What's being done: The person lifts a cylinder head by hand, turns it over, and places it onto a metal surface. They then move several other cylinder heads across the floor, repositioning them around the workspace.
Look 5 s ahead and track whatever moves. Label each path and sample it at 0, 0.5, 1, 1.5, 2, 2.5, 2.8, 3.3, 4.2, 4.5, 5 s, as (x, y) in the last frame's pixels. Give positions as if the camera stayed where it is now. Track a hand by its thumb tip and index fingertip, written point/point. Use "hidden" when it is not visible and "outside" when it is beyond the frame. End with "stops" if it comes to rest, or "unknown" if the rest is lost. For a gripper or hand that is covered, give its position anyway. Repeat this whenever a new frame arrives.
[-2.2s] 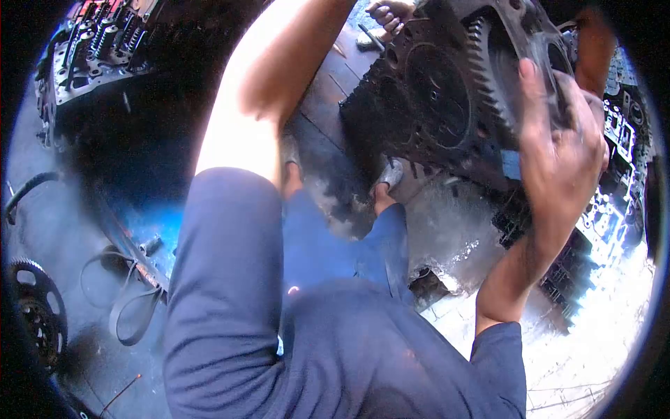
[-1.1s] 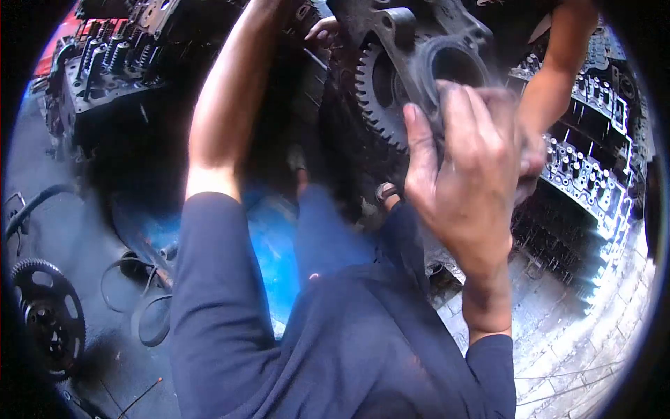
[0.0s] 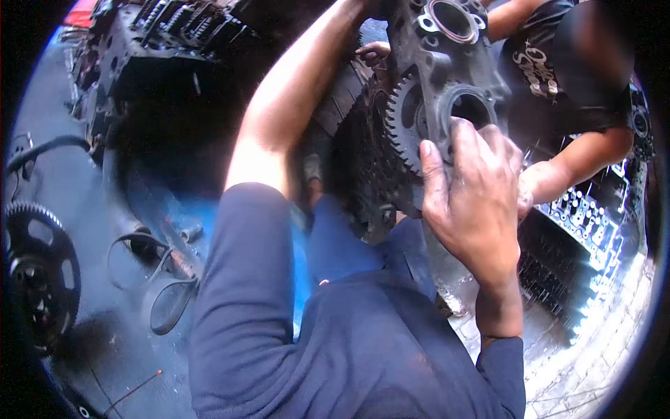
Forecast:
dark cylinder head with a toothed gear: (424, 115) (332, 138) (388, 315) (362, 278) (441, 367) (443, 333) (409, 245) (390, 255) (384, 255) (393, 262) (374, 175)
left hand: (327, 2)/outside (244, 109)/(264, 61) (326, 225)/(338, 181) (341, 267)/(342, 254) (431, 305)/(427, 301) (381, 276)/(378, 265) (375, 215)/(377, 208) (379, 220)/(373, 213) (377, 216)/(370, 213) (386, 228)/(386, 215) (415, 171)/(399, 165)
right hand: (436, 152)/(454, 145) (357, 187)/(397, 151) (407, 244)/(380, 194) (514, 340)/(513, 314) (540, 374)/(538, 352) (547, 370)/(543, 349) (539, 374)/(535, 356) (546, 339)/(545, 325) (521, 352)/(521, 341) (519, 368)/(519, 352) (539, 350)/(540, 333)

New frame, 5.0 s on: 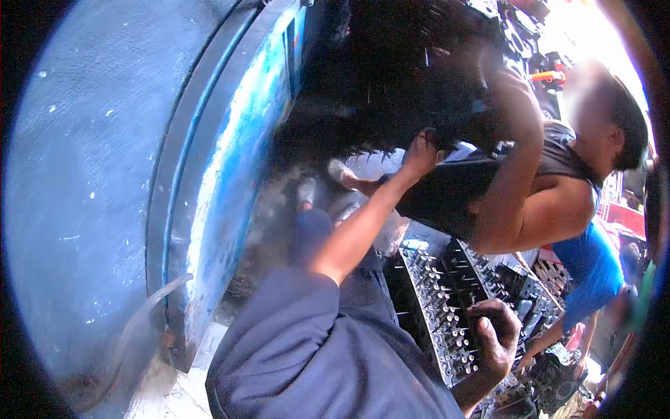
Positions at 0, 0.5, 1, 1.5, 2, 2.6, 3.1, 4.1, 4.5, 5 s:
dark cylinder head with a toothed gear: (450, 94) (454, 107) (462, 93) (443, 83) (416, 66) (392, 39) (387, 41) (343, 24) stops
left hand: (436, 147)/(431, 136) (430, 143)/(432, 139) (431, 126)/(437, 129) (373, 98)/(381, 102) (378, 123)/(382, 123) (352, 87)/(343, 73) (352, 84)/(349, 77) (442, 281)/(430, 279) (361, 202)/(355, 196) (328, 193)/(321, 183)
right hand: (480, 321)/(479, 311) (498, 322)/(493, 316) (501, 318)/(497, 311) (492, 304)/(488, 300) (487, 311)/(483, 304) (485, 322)/(482, 317) (492, 323)/(488, 317) (470, 305)/(466, 304) (466, 305)/(463, 301) (456, 316)/(452, 308)

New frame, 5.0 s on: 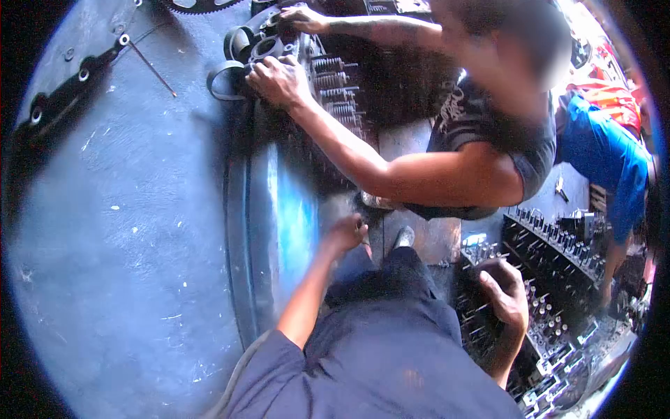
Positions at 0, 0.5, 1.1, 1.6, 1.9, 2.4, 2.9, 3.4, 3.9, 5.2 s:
left hand: (365, 227)/(358, 222) (338, 273)/(335, 273) (343, 295)/(339, 294) (370, 307)/(366, 306) (381, 291)/(377, 291) (379, 294)/(377, 294) (392, 260)/(388, 258) (397, 241)/(392, 241) (392, 233)/(389, 234) (387, 307)/(380, 305)
right hand: (481, 275)/(480, 271) (498, 287)/(497, 282) (477, 306)/(474, 309) (474, 322)/(470, 324) (479, 319)/(475, 321) (478, 329)/(474, 330) (461, 338)/(455, 340) (413, 360)/(408, 361) (421, 358)/(415, 358) (484, 339)/(479, 340)

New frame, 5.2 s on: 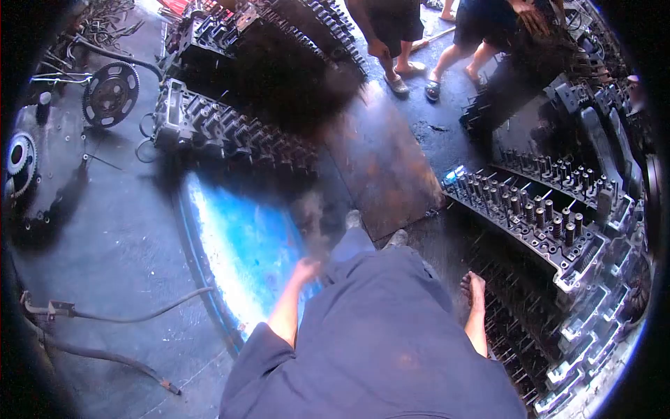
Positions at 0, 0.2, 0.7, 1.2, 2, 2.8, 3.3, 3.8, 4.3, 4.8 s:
left hand: (320, 263)/(318, 264) (317, 246)/(314, 247) (307, 273)/(306, 275) (303, 272)/(305, 275) (371, 291)/(364, 291) (388, 279)/(384, 279) (384, 307)/(382, 311) (387, 295)/(383, 298) (386, 301)/(383, 306) (387, 292)/(387, 297)
right hand: (471, 271)/(466, 275) (460, 275)/(456, 278) (458, 273)/(458, 278) (453, 236)/(452, 241) (487, 300)/(483, 303) (496, 287)/(493, 288) stops

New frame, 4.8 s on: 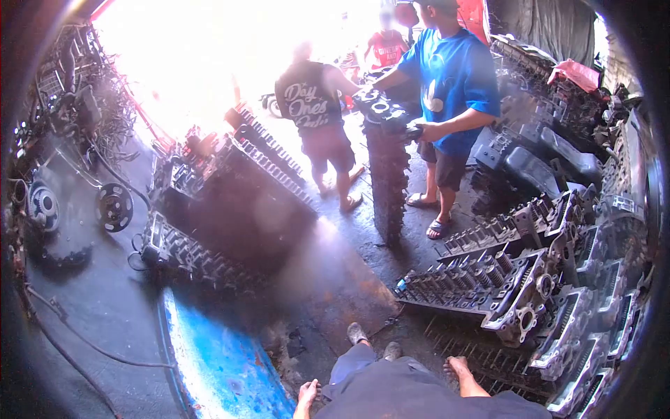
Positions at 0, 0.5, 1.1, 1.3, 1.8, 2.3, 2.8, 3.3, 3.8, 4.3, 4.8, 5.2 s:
left hand: (316, 380)/(319, 386) (317, 383)/(318, 388) (316, 384)/(320, 390) (316, 385)/(320, 391) (318, 383)/(322, 389) (315, 382)/(319, 389) (308, 370)/(314, 376) (284, 345)/(289, 351) (270, 339)/(276, 345) (285, 349)/(290, 353) (294, 302)/(296, 307) (299, 325)/(299, 328)
right hand: (449, 359)/(446, 363) (448, 360)/(446, 363) (448, 361)/(445, 364) (448, 359)/(446, 362) (446, 357)/(444, 361) (442, 356)/(440, 361) (435, 350)/(434, 354) (411, 323)/(411, 328) (400, 314)/(400, 319) (399, 286)/(400, 291) (362, 262)/(365, 268) (364, 245)/(366, 250)

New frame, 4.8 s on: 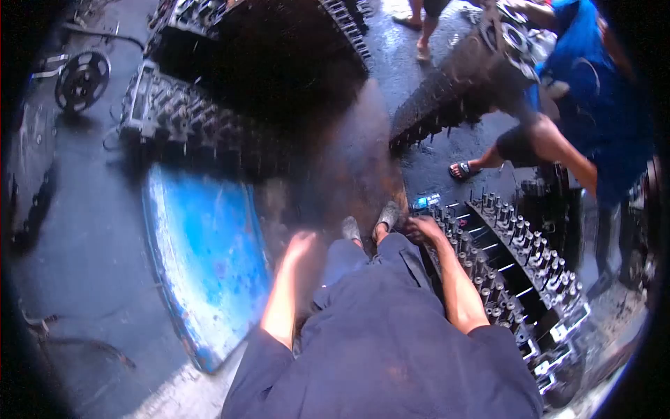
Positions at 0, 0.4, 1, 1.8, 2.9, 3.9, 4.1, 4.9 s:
left hand: (314, 235)/(314, 236) (308, 250)/(307, 250) (307, 252)/(308, 253) (332, 235)/(323, 233) (337, 267)/(332, 264) (301, 345)/(298, 343) (294, 340)/(291, 338) (261, 336)/(254, 333)
right hand: (412, 218)/(411, 223) (426, 196)/(423, 199) (379, 251)/(379, 252) (394, 206)/(402, 204) (364, 267)/(371, 266) (403, 298)/(403, 299) (405, 292)/(406, 290) (393, 301)/(394, 298)

